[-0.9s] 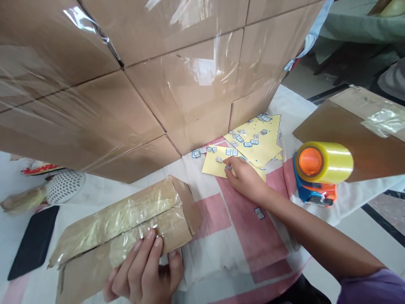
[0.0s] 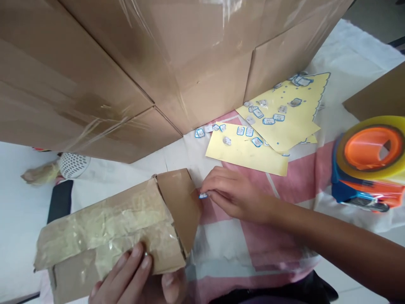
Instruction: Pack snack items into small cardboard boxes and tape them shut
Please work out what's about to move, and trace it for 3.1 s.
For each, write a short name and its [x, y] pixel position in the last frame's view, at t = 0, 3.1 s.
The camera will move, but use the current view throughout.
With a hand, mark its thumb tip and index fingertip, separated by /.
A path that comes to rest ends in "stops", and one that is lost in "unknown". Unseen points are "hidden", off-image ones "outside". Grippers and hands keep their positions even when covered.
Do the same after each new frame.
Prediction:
small blue-edged label sticker: [203, 196] [189, 202]
left hand: [158, 280]/[143, 263] [170, 252]/[155, 249]
right hand: [210, 193]/[201, 199] [204, 231]/[187, 213]

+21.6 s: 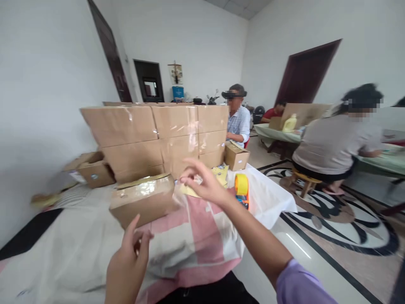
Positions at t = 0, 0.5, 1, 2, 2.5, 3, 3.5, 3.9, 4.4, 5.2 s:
small cardboard box with printed mark: [144, 200] [142, 200] [143, 200] [146, 189] [147, 186] [149, 185] [150, 185] stops
small blue-edged label sticker: hidden hidden hidden hidden hidden [212, 174] [210, 173] [207, 168] [207, 167] [177, 195]
left hand: [148, 229]/[140, 216] [152, 199]/[155, 193] [161, 203]/[163, 189] [156, 208]/[155, 196] [153, 210]/[155, 194] [154, 210]/[156, 194] [155, 210]/[156, 193] [155, 211]/[156, 193] [155, 212]/[154, 195] [156, 209]/[154, 196]
right hand: [180, 180]/[176, 162] [152, 177]/[137, 164] [155, 180]/[139, 167] [174, 195]/[175, 181] [212, 181]/[209, 177] [212, 175]/[210, 174] [207, 168]/[212, 173] [206, 168]/[207, 169] [205, 169]/[205, 168] [177, 195]/[178, 194]

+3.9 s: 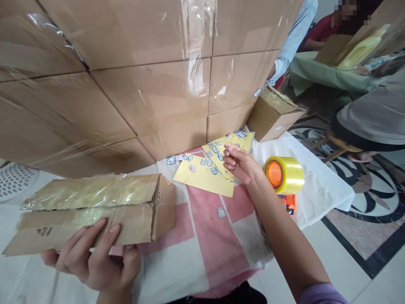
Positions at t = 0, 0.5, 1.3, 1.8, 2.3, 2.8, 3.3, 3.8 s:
small cardboard box with printed mark: [98, 213] [105, 211] [105, 208] [108, 207] [107, 205] [104, 205] [101, 201] [94, 207]
small blue-edged label sticker: [227, 148] [230, 150] [172, 206] [167, 204] [165, 203] [164, 203] [160, 198] [160, 195]
left hand: [130, 245]/[116, 231] [130, 246]/[116, 228] [129, 245]/[118, 227] [128, 249]/[114, 228] [123, 248]/[108, 230] [123, 248]/[113, 228] [125, 240]/[116, 224] [126, 235]/[116, 219]
right hand: [227, 149]/[227, 149] [224, 154]/[225, 150] [172, 206]/[174, 203] [163, 207]/[172, 200] [171, 201]/[163, 201] [170, 225]/[159, 202] [164, 245]/[157, 202] [161, 240]/[159, 193]

